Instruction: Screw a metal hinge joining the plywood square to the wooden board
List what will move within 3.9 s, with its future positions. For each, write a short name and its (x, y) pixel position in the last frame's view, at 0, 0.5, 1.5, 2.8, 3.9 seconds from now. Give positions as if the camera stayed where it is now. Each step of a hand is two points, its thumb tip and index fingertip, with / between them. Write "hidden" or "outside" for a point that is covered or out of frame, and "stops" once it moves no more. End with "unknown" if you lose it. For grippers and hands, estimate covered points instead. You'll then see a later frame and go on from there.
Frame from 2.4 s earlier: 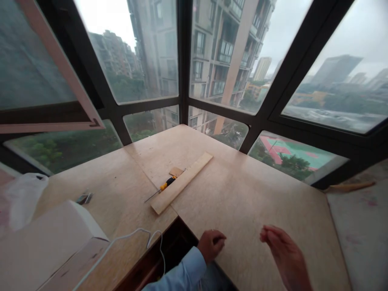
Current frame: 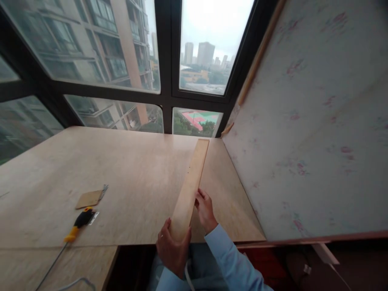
long wooden board: (192, 184) (225, 189) (230, 192) (223, 194) (223, 194)
small plywood square: (89, 199) (89, 199) (89, 199) (89, 199) (93, 192)
left hand: (186, 227)/(169, 218) (217, 239)/(210, 224) (196, 227)/(196, 216) (89, 223)/(85, 216) (103, 194)/(76, 193)
right hand: (195, 192)/(193, 190) (226, 190)/(223, 190) (231, 192)/(226, 191) unknown

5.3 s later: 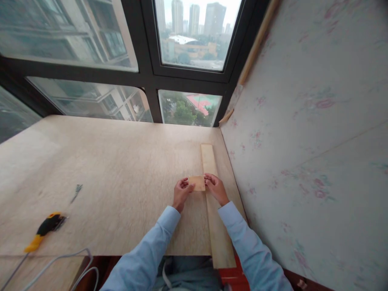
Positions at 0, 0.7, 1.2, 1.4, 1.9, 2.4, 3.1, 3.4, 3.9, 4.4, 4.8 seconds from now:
small plywood square: (196, 184) (190, 191) (155, 190) (145, 190) (156, 190) stops
small metal hinge: (61, 222) (61, 222) (61, 222) (61, 222) (61, 222) hidden hidden hidden hidden (83, 229) (77, 231)
left hand: (194, 183)/(188, 179) (186, 190)/(182, 186) (149, 191)/(148, 188) (139, 190)/(138, 187) (149, 194)/(149, 193) (64, 222)/(71, 217) (77, 228)/(86, 219) (77, 230)/(87, 221) (84, 227)/(86, 221) (84, 228)/(73, 227) (77, 231)/(77, 227)
right hand: (207, 180)/(204, 175) (204, 197)/(213, 184) (204, 200)/(213, 187) (204, 200)/(214, 187) (207, 198)/(217, 185) stops

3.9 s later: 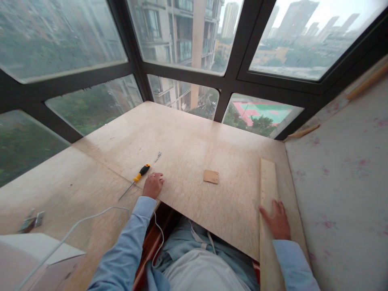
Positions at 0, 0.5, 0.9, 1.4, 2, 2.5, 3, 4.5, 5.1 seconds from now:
small metal hinge: hidden (160, 181) (156, 180) (181, 180) (237, 186) (249, 196) (259, 199) (254, 201) (255, 203)
left hand: (161, 180)/(162, 176) (162, 180)/(155, 176) (158, 180)/(157, 177) (180, 179)/(179, 176) (237, 187)/(235, 183) (251, 195)/(247, 194) (258, 197)/(255, 195) (254, 201)/(254, 207) (258, 208)/(254, 200)
right hand: (261, 205)/(272, 199) (261, 206)/(272, 199) (261, 206)/(272, 199) (261, 205)/(272, 199) (259, 203)/(270, 197) (257, 205)/(268, 198) (260, 209)/(267, 199) (256, 202)/(254, 197) (258, 201)/(256, 201)

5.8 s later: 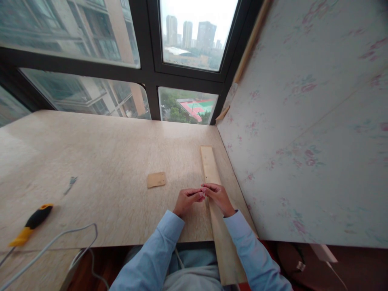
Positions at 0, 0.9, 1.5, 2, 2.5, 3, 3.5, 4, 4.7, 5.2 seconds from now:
right hand: (203, 189)/(201, 186) (203, 190)/(200, 188) (203, 191)/(200, 191) (204, 191)/(205, 201) (204, 192)/(206, 202) (204, 190)/(201, 195) (202, 191)/(201, 195) (202, 191)/(204, 195) (202, 193)/(202, 196) (202, 189)/(201, 189)

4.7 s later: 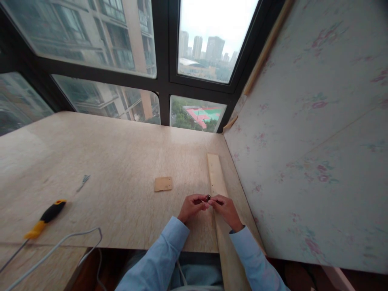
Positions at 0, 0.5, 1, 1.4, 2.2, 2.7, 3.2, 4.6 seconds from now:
small metal hinge: (207, 199) (207, 195) (203, 191) (207, 185) (210, 188) stops
left hand: (210, 205)/(209, 199) (208, 198)/(207, 196) (205, 192)/(203, 190) (209, 187)/(205, 185) (212, 190)/(209, 186) stops
right hand: (208, 200)/(208, 204) (209, 196)/(208, 196) (220, 184)/(218, 184) (226, 182)/(222, 183) stops

